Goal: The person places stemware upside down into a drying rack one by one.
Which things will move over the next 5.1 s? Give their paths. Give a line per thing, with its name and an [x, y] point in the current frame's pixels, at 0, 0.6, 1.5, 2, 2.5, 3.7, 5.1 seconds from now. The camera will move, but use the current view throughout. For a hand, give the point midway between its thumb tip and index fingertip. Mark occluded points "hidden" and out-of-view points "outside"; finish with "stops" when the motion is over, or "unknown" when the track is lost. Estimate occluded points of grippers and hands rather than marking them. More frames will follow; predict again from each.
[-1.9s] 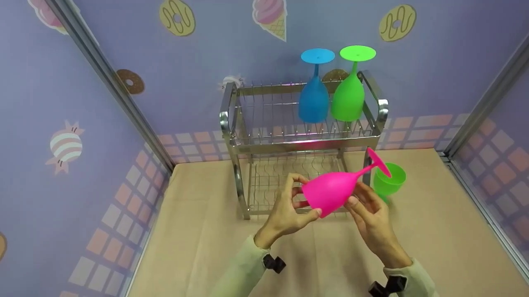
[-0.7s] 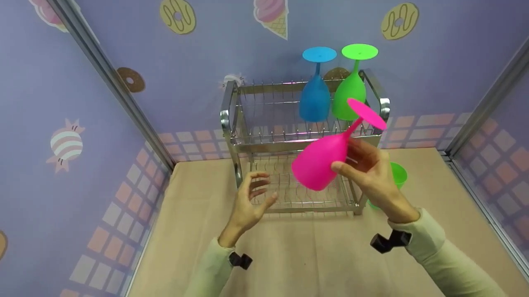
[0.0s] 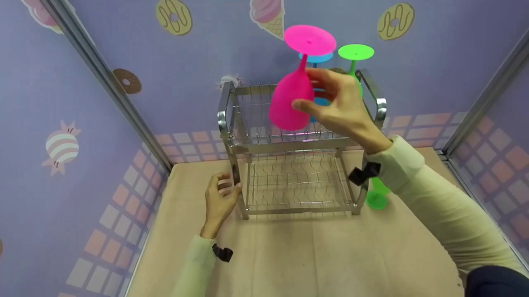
pink plastic wine glass: [293, 95] [276, 85] [272, 95] [275, 95] stops
right hand: [291, 86] [272, 77] [268, 88] [273, 87] [289, 90] [402, 160] [384, 181]

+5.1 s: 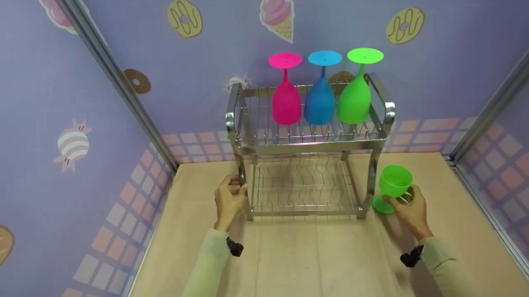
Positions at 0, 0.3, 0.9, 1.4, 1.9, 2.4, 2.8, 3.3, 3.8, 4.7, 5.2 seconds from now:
green plastic wine glass: [393, 186] [401, 181] [416, 174] [393, 179] [363, 189] [343, 196] [339, 197] [336, 192] [333, 190] [311, 155] [282, 107]
left hand: [242, 179] [242, 180] [241, 179] [248, 177] [285, 186] [311, 191] [315, 192] [308, 190] [305, 193] [262, 181] [244, 179]
right hand: [390, 186] [396, 182] [412, 176] [394, 181] [366, 189] [345, 194] [341, 195] [344, 197] [342, 190] [315, 144] [279, 96]

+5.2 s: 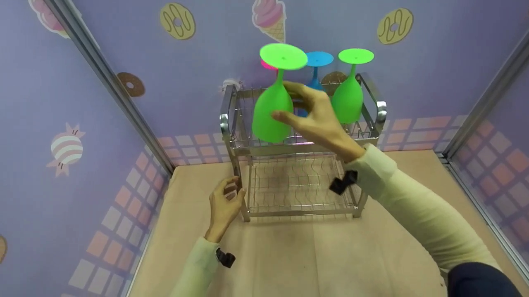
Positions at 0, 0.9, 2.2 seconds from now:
green plastic wine glass: [274, 107] [246, 94] [243, 101]
right hand: [271, 97] [240, 85] [241, 92]

